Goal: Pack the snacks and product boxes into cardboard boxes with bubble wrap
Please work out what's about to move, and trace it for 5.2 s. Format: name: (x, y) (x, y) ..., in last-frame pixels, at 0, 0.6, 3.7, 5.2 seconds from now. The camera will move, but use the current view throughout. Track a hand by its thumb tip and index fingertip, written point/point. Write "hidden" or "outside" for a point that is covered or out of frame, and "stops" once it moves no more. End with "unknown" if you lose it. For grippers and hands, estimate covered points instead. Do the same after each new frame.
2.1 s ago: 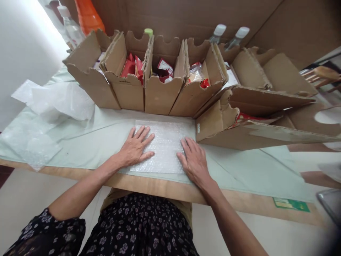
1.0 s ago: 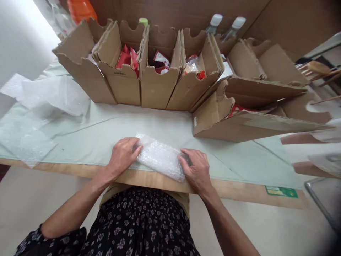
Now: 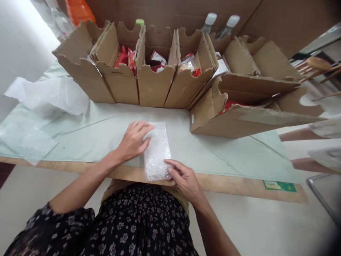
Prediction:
wide bubble wrap sheet: (157, 151) (156, 145) hidden (230, 124)
cardboard box with red snack packets: (249, 109) (249, 109) (288, 112) (294, 120)
left hand: (147, 140)/(154, 131) (147, 157)/(149, 145) (224, 128)/(237, 130) (218, 144)/(214, 113)
right hand: (167, 167)/(162, 159) (180, 168)/(176, 158) unknown

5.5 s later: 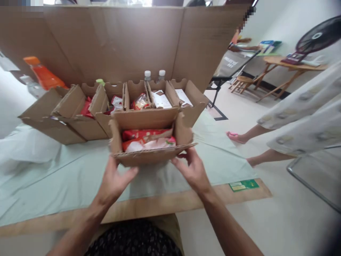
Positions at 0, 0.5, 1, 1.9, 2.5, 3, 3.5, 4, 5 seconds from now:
wide bubble wrap sheet: (135, 147) (131, 141) (220, 157) (226, 119) (212, 109) (211, 108) (211, 108) (211, 108) hidden
cardboard box with red snack packets: (151, 141) (153, 127) (220, 155) (221, 123) (212, 112) (196, 106) stops
cardboard box with white product box: (186, 102) (186, 102) (186, 102) (186, 102) (186, 102) (184, 106) (220, 170) (201, 168) (158, 129)
left hand: (137, 170)/(125, 149) (132, 168)/(117, 139) (216, 239)/(204, 176) (157, 177)/(164, 171) (157, 178)/(165, 172) (158, 177)/(164, 172) (154, 173)/(155, 159) (164, 180)/(161, 162) (125, 163)/(118, 147)
right hand: (177, 163)/(181, 153) (176, 151)/(181, 138) (262, 151)/(239, 142) (219, 136)/(219, 131) (212, 124)/(210, 124) (189, 115)/(185, 110) (252, 211)/(248, 202) (215, 194)/(217, 186) (163, 153)/(168, 151)

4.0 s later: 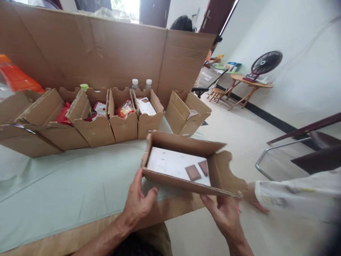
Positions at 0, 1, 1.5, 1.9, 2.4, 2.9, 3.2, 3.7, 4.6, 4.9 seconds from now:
cardboard box with white product box: (186, 169) (150, 134) (140, 134) (129, 136) stops
short bubble wrap strip: outside outside outside outside (105, 202) (97, 210) (89, 200) (84, 200) (84, 195) (85, 196)
left hand: (152, 185)/(149, 167) (110, 171)/(103, 154) outside outside (80, 205)/(83, 195) (73, 185)/(75, 186) (77, 183)/(82, 173) (71, 244)/(83, 227) (68, 223)/(76, 213) (73, 207)/(77, 198)
right hand: (200, 193)/(201, 185) (150, 157)/(155, 155) unknown

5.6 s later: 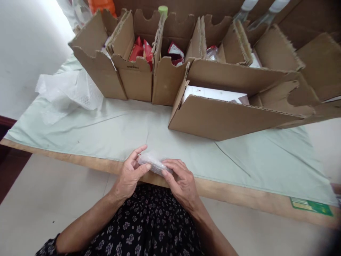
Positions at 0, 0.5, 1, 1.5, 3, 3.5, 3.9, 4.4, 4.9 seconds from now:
cardboard box with white product box: (229, 101) (229, 101) (229, 101) (221, 106) (269, 148) (295, 141) (301, 134) (289, 111) (290, 84)
short bubble wrap strip: (152, 163) (288, 125) (270, 114) (259, 107) hidden hidden hidden hidden hidden
left hand: (150, 163)/(146, 147) (182, 146)/(185, 109) (198, 119)/(219, 90) (191, 122)/(179, 92) (231, 208)/(237, 163) (254, 222)/(283, 180) (278, 220)/(315, 177) (302, 192)/(319, 149) (287, 162)/(294, 128)
right hand: (164, 170)/(159, 166) (333, 132)/(332, 118) (236, 101)/(261, 99) (275, 136)/(283, 118) (337, 161)/(325, 138) unknown

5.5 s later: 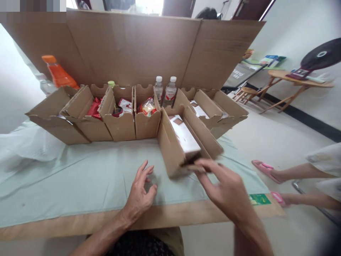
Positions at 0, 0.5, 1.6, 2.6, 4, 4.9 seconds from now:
cardboard box with white product box: (186, 142) (202, 176) (141, 138) stops
long bubble wrap strip: (35, 144) (35, 144) (4, 169) (128, 184) (120, 184) (94, 198)
left hand: (153, 183)/(153, 166) (154, 185)/(151, 162) (53, 182)/(54, 188) (93, 176)/(92, 160) (99, 194)/(103, 179) (96, 164)/(97, 151)
right hand: (201, 169)/(196, 164) (210, 206)/(215, 189) unknown

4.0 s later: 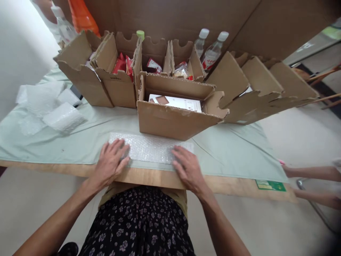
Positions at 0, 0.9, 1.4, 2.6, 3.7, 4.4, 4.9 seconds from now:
cardboard box with white product box: (178, 108) (178, 108) (178, 108) (178, 108) (178, 108) (178, 108) (188, 109)
long bubble wrap strip: (151, 150) (132, 157) (121, 136) (120, 147) (119, 159) (279, 120) (232, 108)
left hand: (128, 155)/(131, 144) (125, 128)/(125, 116) (120, 152)/(119, 138) (119, 163)/(123, 154) (119, 162)/(118, 150) (165, 94)/(161, 80) (181, 92)/(171, 90)
right hand: (176, 159)/(171, 150) (150, 183)/(142, 180) (143, 154)/(144, 140) (134, 160)/(131, 155) (133, 164)/(129, 160) (262, 131)/(260, 127) (222, 116)/(215, 116)

